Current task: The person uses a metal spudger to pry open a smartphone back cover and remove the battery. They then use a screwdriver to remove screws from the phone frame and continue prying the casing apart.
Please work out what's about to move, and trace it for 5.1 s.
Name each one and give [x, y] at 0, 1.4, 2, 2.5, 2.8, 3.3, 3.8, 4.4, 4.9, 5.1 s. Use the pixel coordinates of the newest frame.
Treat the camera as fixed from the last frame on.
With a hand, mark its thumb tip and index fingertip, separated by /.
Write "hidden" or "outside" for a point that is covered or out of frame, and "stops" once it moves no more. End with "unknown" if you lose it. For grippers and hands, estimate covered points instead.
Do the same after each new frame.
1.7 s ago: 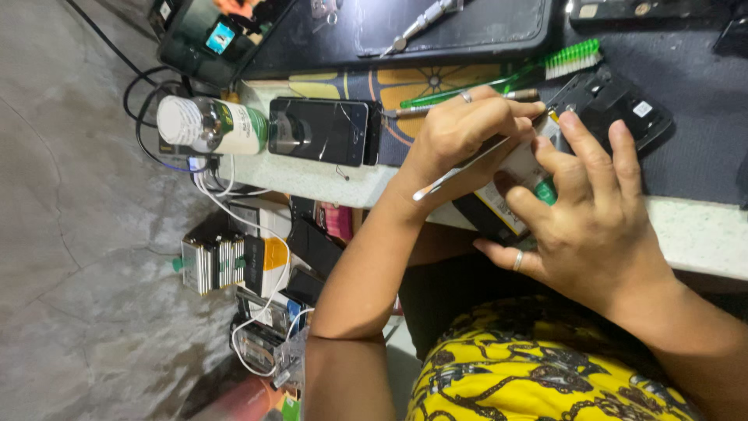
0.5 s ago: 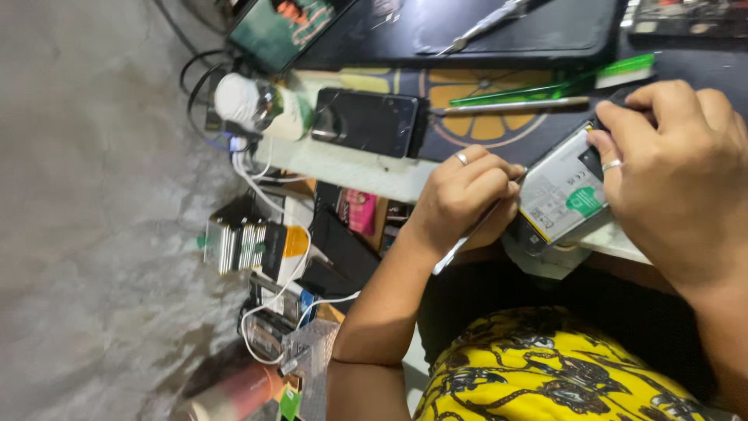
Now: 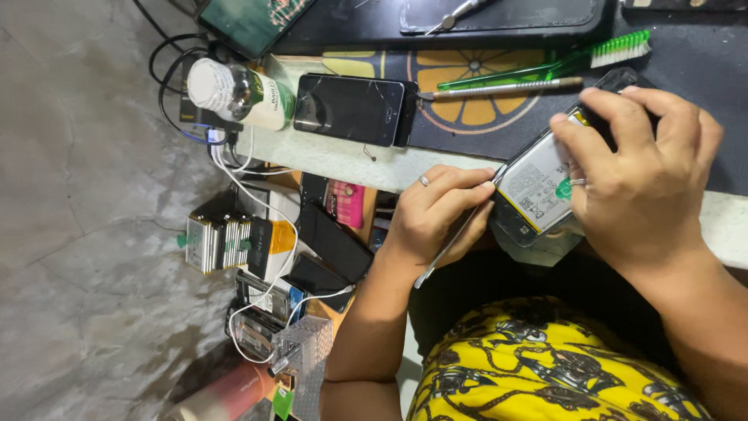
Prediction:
metal spudger: [460, 230] [478, 212] [471, 210] [473, 231] [481, 234] [475, 219] [476, 205] [470, 200] [477, 203] [486, 196]
opened smartphone with exposed battery: [579, 158] [581, 154] [582, 157] [568, 164] [582, 160] [593, 155] [587, 154] stops
left hand: [487, 201]/[486, 187] [503, 180]/[494, 183] [506, 177]/[491, 182] [496, 197]/[493, 195] [497, 204]/[501, 192] [499, 185]/[493, 189] [501, 179]/[495, 179] [504, 174]/[494, 178] [507, 179]/[504, 172] [518, 170]/[510, 164]
right hand: [574, 144]/[565, 129] [563, 159]/[549, 144] [573, 150]/[555, 135] [546, 147]/[555, 152] [535, 147]/[551, 151] [545, 255]/[558, 223] [524, 252]/[533, 186] [516, 247]/[535, 187] [518, 246]/[533, 185] [518, 247]/[532, 178]

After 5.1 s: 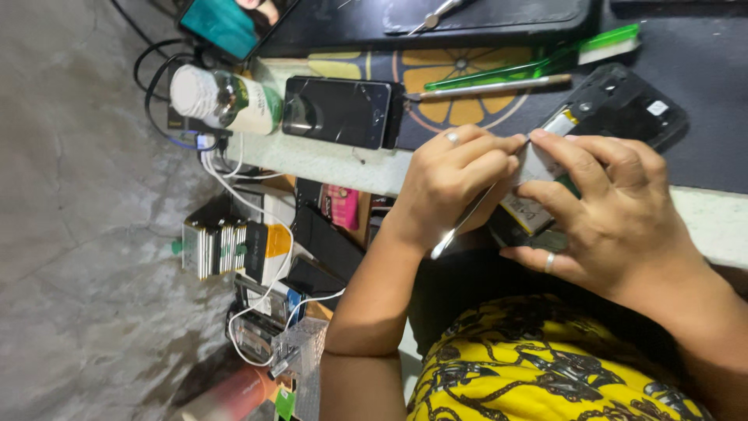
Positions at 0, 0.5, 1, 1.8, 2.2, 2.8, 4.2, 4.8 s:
metal spudger: [480, 198] [459, 201] [457, 200] [473, 191] [370, 252] [432, 249] [442, 225] [455, 221]
left hand: [513, 171]/[505, 166] [510, 183]/[491, 174] [495, 186]/[490, 172] [515, 167]/[501, 165] [424, 244]/[407, 244] [463, 217]/[455, 215] [481, 193]/[476, 194] [483, 190]/[476, 192]
right hand: [514, 249]/[528, 179] [510, 249]/[528, 181] [513, 249]/[527, 185] [516, 249]/[531, 177] [504, 256]/[537, 142] [496, 241]/[516, 157] [499, 234]/[530, 146] [502, 233]/[524, 151]

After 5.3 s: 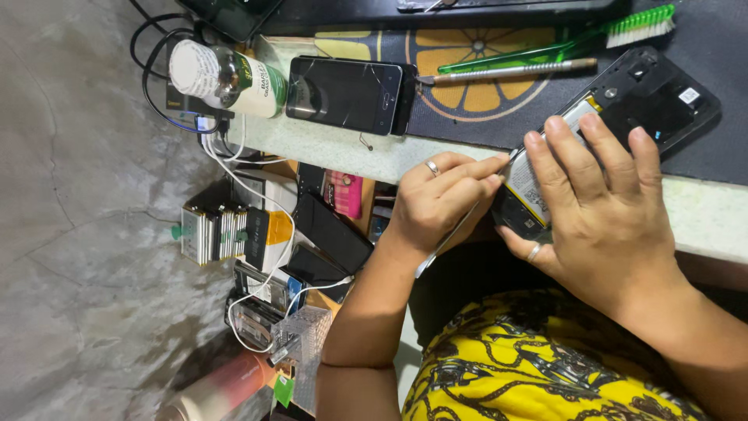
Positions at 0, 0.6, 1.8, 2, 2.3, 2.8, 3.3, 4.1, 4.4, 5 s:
metal spudger: [464, 216] [459, 216] [463, 222] [467, 225] [472, 212] [458, 224] [464, 215] [430, 187] [434, 189] [424, 193]
opened smartphone with exposed battery: [603, 145] [604, 148] [603, 152] [605, 151] [606, 150] [603, 148] [602, 147] [590, 141] stops
left hand: [497, 182]/[488, 185] [496, 185]/[486, 187] [498, 188]/[489, 190] [500, 186]/[490, 192] [505, 175]/[491, 185] [492, 188]/[478, 196] [490, 186]/[481, 190] [472, 165]/[460, 164] [476, 167]/[464, 166] [475, 169]/[467, 161]
right hand: [508, 229]/[534, 142] [508, 228]/[537, 141] [509, 232]/[530, 148] [509, 231]/[532, 149] [508, 229]/[534, 149] [505, 231]/[525, 152] [508, 232]/[531, 151] [523, 154]/[524, 141] [543, 154]/[524, 142] [578, 155]/[594, 151]

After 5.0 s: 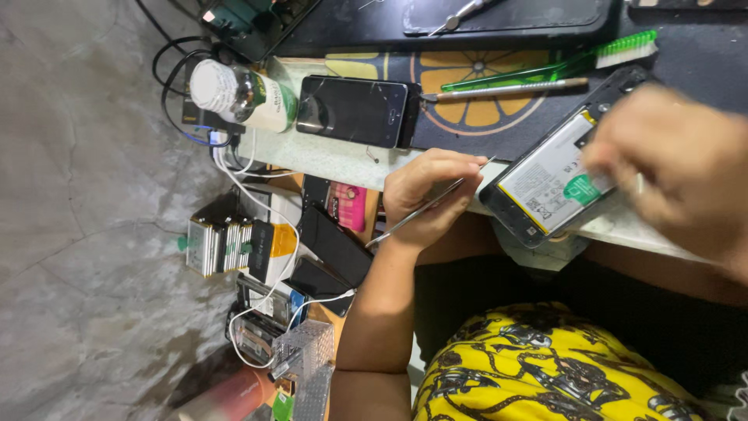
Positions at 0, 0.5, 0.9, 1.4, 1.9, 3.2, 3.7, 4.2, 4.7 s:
metal spudger: [430, 202] [449, 222] [462, 218] [469, 212] [465, 211] [515, 196] [522, 198] [515, 203] [512, 195]
opened smartphone with exposed battery: [584, 158] [589, 159] [590, 160] [598, 156] [602, 154] [574, 183] [576, 183] [564, 201] [561, 204]
left hand: [479, 179]/[471, 171] [497, 196]/[484, 193] [504, 185]/[495, 184] [506, 181]/[504, 176] [512, 180]/[507, 177] [553, 155]/[546, 151] [557, 161]/[558, 148] [549, 162]/[550, 149] [549, 150]/[543, 143]
right hand: [576, 166]/[590, 163] [519, 264]/[533, 162] [511, 246]/[529, 164] [515, 249]/[553, 149] [515, 246]/[558, 145] [532, 247]/[562, 178] [530, 247]/[567, 175] [535, 265]/[561, 195] [535, 266]/[560, 196]

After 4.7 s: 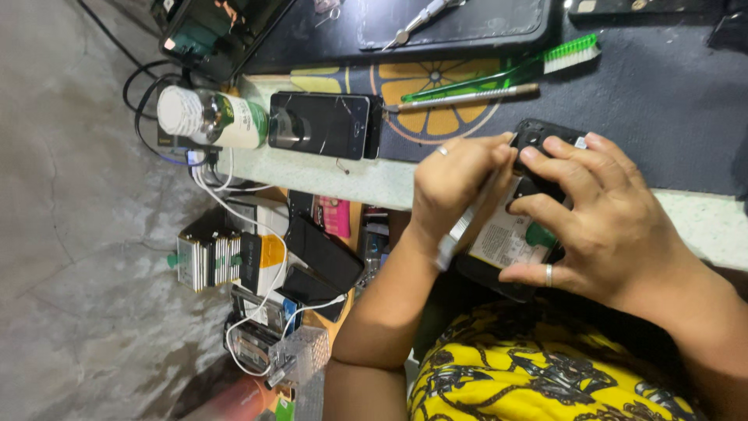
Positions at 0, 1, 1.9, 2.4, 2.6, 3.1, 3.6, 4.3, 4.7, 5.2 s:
metal spudger: [477, 203] [482, 216] [482, 216] [474, 206] [484, 209] [482, 194] [480, 186] [463, 186] [468, 179] [464, 173]
left hand: [510, 157]/[502, 151] [510, 169]/[504, 168] [507, 174]/[508, 160] [506, 173]/[503, 166] [509, 163]/[509, 153] [519, 147]/[513, 144] [517, 147]/[512, 144] [519, 145]/[513, 141] [519, 137]/[506, 143] [515, 139]/[498, 147]

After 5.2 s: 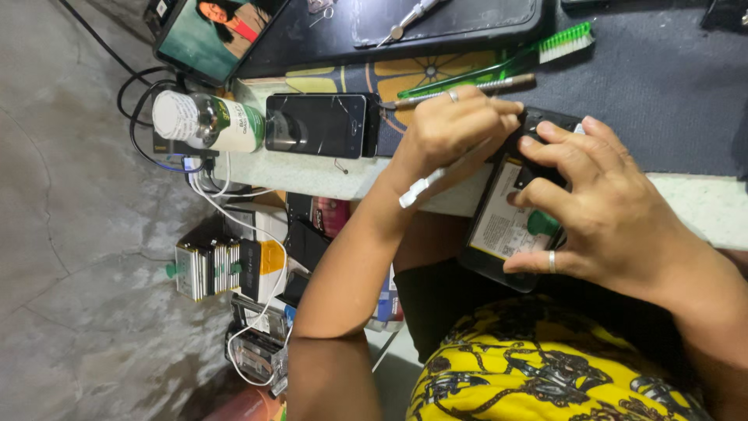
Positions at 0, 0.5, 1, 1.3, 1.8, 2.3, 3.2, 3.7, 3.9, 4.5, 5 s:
metal spudger: [462, 160] [437, 194] [454, 205] [457, 200] [463, 184] [467, 175] [457, 232] [439, 219] [455, 234] [455, 231] [454, 225]
opened smartphone with exposed battery: [531, 199] [533, 203] [527, 201] [530, 197] [534, 195] [532, 197] [596, 180] stops
left hand: [512, 123]/[495, 131] [483, 158]/[483, 145] [491, 178]/[496, 162] [492, 176]/[499, 158] [498, 155]/[500, 134] [497, 144]/[507, 123] [475, 189]/[479, 170] [478, 172]/[471, 173] [481, 187]/[480, 179] [486, 176]/[478, 179] [480, 178]/[474, 179]
right hand: [512, 264]/[529, 197] [538, 166]/[549, 125] [534, 125]/[529, 120] [561, 99]/[565, 94] [515, 215]/[537, 179] [509, 219]/[507, 180] [534, 216]/[516, 165] [536, 213]/[514, 173] [532, 213]/[512, 173] [526, 208]/[513, 174] [531, 210]/[508, 166]

